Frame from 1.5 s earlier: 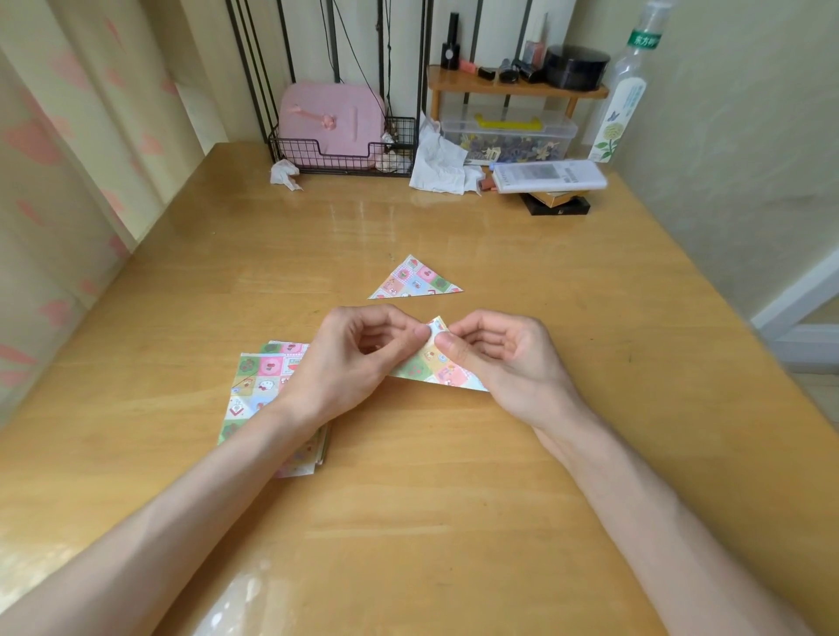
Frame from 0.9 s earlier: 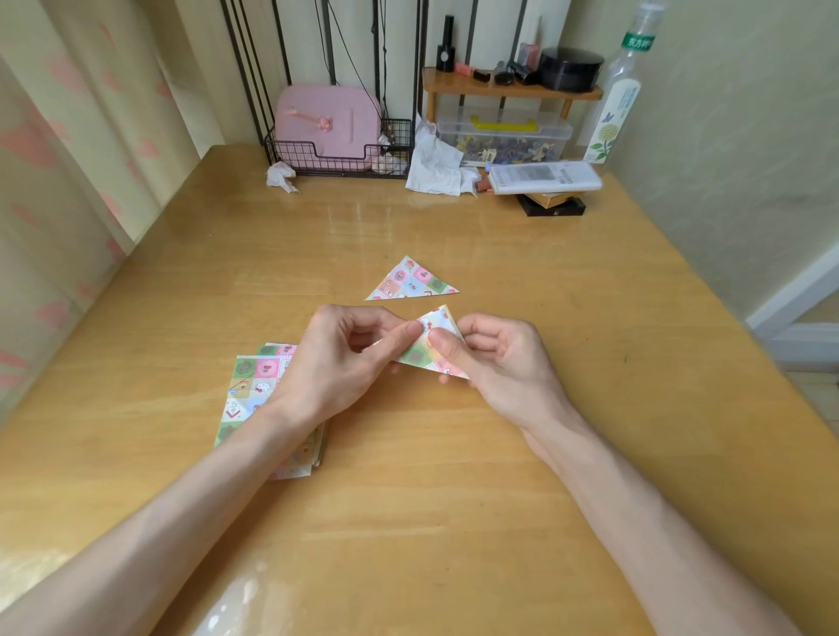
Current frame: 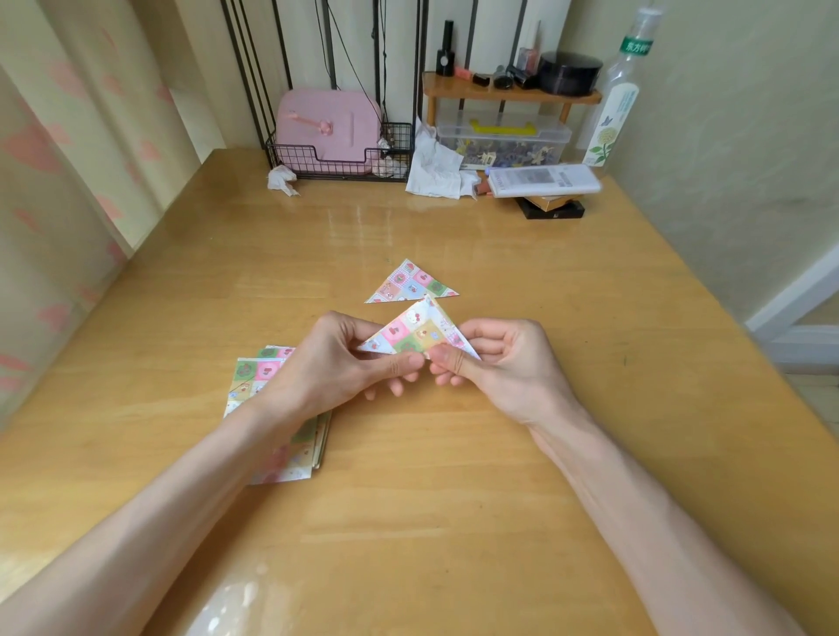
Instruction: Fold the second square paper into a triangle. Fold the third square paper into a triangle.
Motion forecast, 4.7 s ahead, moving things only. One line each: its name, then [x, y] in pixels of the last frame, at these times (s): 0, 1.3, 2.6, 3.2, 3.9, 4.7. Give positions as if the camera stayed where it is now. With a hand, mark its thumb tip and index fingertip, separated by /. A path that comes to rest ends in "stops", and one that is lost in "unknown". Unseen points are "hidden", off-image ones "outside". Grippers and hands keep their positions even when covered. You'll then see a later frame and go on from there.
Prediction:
folded patterned paper triangle: [423, 332] [413, 314] [378, 286] stops
patterned paper sheet with white back: [269, 417] [269, 417] [269, 417] [256, 423] [449, 345] [447, 374]
left hand: [425, 355]/[419, 364] [378, 319]/[392, 327] [241, 275]/[261, 270] [251, 275]/[267, 271] [413, 354]/[419, 335] [421, 413]/[419, 377]
right hand: [432, 351]/[436, 350] [451, 323]/[447, 324] [289, 376]/[309, 348] [290, 372]/[307, 360] [510, 364]/[503, 360] [509, 378]/[507, 379]

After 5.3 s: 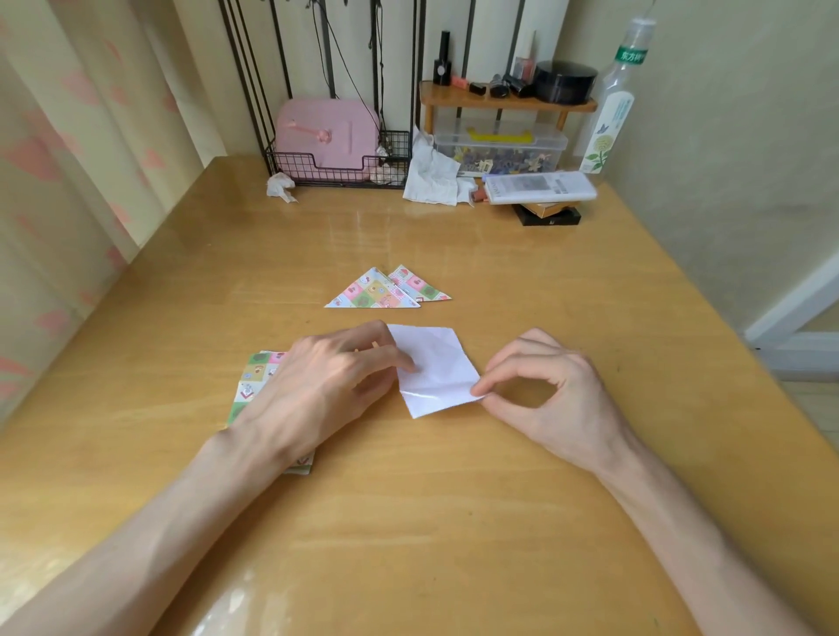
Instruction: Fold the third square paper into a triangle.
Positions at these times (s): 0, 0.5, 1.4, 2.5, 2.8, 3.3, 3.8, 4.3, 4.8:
patterned paper sheet with white back: [430, 367] [433, 373] [428, 386] [441, 375] [432, 369] [417, 388] stops
left hand: [386, 372]/[410, 367] [400, 390]/[408, 395] [361, 359]/[373, 352] [394, 381]/[406, 379] [398, 382]/[407, 383] [430, 411]/[418, 416] [431, 391]/[401, 407] [426, 396]/[426, 388] [428, 387]/[434, 386]
right hand: [487, 394]/[479, 393] [490, 395]/[481, 397] [498, 398]/[491, 397] [478, 401]/[459, 403] [477, 403]/[463, 385] [481, 404]/[475, 400] [457, 380]/[450, 371] [461, 384]/[452, 381] [460, 382]/[451, 379]

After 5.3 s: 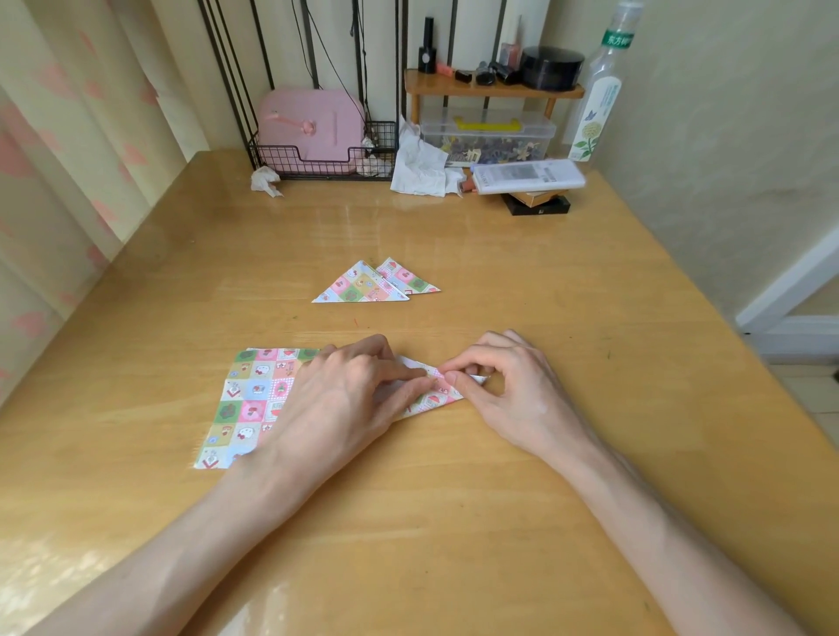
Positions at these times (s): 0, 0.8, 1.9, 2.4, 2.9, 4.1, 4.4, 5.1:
left hand: [434, 379]/[426, 379] [431, 387]/[421, 373] [432, 385]/[421, 372] [428, 388]/[419, 370] [425, 390]/[417, 369] [423, 417]/[425, 369] [422, 423]/[425, 369] [424, 436]/[429, 369]
right hand: [452, 374]/[442, 374] [458, 376]/[462, 349] [470, 348]/[471, 348] [437, 371]/[451, 360] [425, 384]/[448, 362] [418, 395]/[446, 361] [417, 396]/[441, 363] [402, 409]/[433, 362]

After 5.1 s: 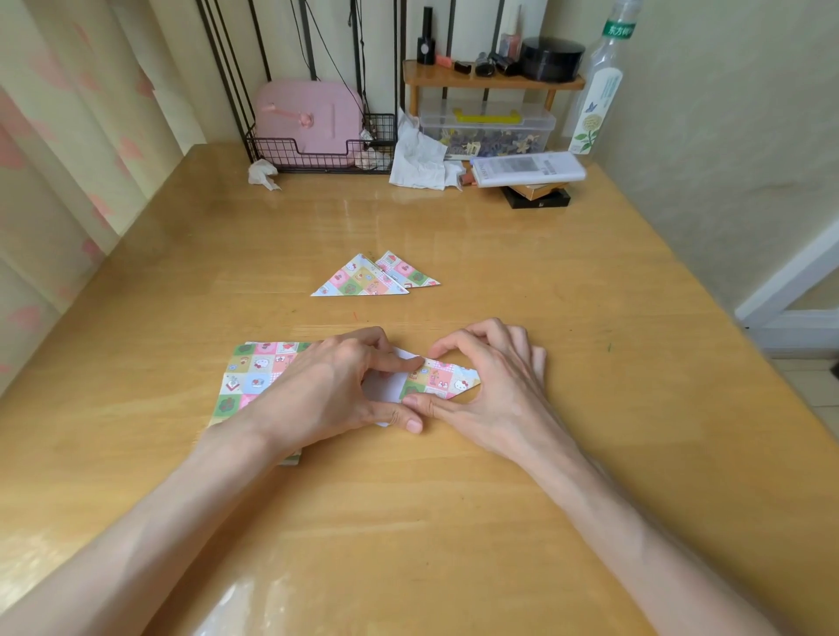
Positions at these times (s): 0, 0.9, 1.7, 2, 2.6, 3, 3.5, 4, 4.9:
left hand: [424, 429]/[428, 363] [406, 481]/[429, 369] [402, 484]/[430, 368] [407, 456]/[430, 367] [414, 428]/[428, 353] [411, 430]/[413, 389] [413, 427]/[413, 388] [413, 427]/[413, 388] [406, 421]/[412, 388]
right hand: [402, 402]/[433, 355] [395, 404]/[427, 359] [380, 423]/[409, 340] [390, 411]/[416, 332] [406, 393]/[423, 326] [415, 386]/[425, 327] [429, 380]/[445, 322] [440, 375]/[458, 321] [471, 366]/[472, 333]

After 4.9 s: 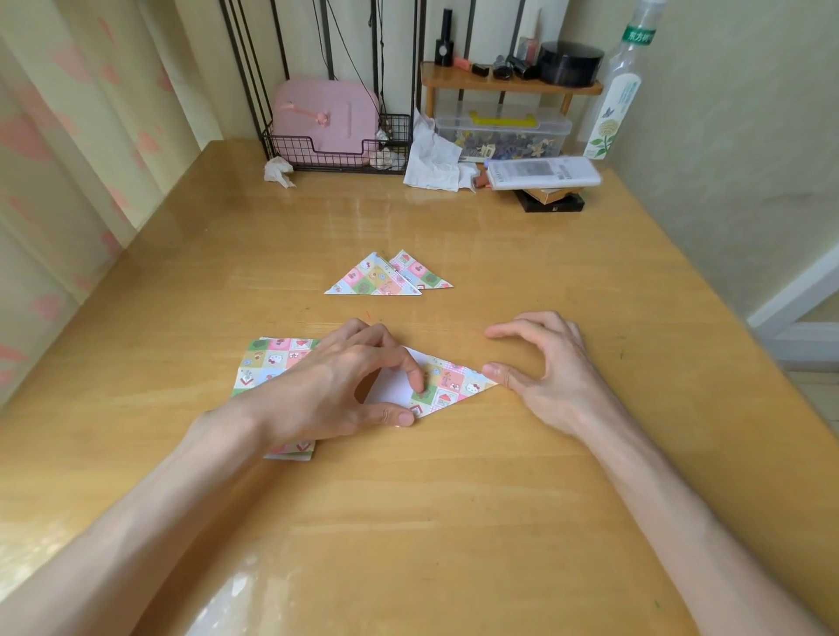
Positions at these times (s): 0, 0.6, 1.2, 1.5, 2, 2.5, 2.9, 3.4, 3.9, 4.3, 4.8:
patterned paper sheet with white back: [419, 383] [420, 384] [422, 384] [420, 383] [421, 383] [420, 384] [421, 384] [420, 382] [451, 371] [445, 374] [443, 378]
left hand: [418, 421]/[424, 388] [424, 409]/[424, 387] [436, 404]/[455, 368] [434, 407]/[448, 367] [427, 426]/[441, 369] [426, 426]/[445, 376] [424, 425]/[441, 375] [424, 425]/[432, 364] [407, 408]/[435, 372] [427, 412]/[427, 403] [434, 415]/[437, 409]
right hand: [483, 368]/[485, 335] [482, 364]/[477, 329] [454, 367]/[471, 328] [442, 383]/[463, 331] [419, 399]/[444, 323] [419, 398]/[448, 320] [466, 371]/[493, 312] [452, 386]/[471, 368] [491, 336]/[488, 331] [480, 343]/[482, 324] [441, 386]/[442, 379]

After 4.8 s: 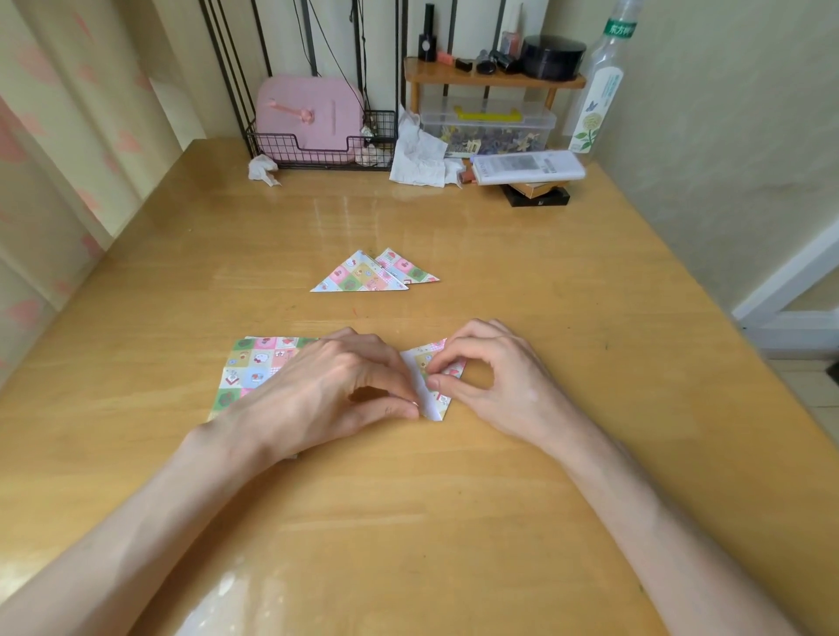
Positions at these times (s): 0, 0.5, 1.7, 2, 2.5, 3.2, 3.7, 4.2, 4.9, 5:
left hand: [419, 410]/[424, 404] [430, 394]/[413, 390] [414, 389]/[398, 390] [414, 391]/[400, 392] [415, 390]/[399, 390] [414, 387]/[410, 384] [422, 392]/[409, 380] [411, 393]/[404, 384] [397, 396]/[401, 383] [398, 397]/[401, 386]
right hand: [427, 381]/[428, 374] [436, 389]/[429, 374] [429, 406]/[425, 374] [419, 391]/[427, 376] [422, 397]/[424, 377] [418, 400]/[422, 366] [418, 406]/[422, 364] [417, 402]/[418, 359] [405, 398]/[418, 358] [403, 398]/[416, 358]

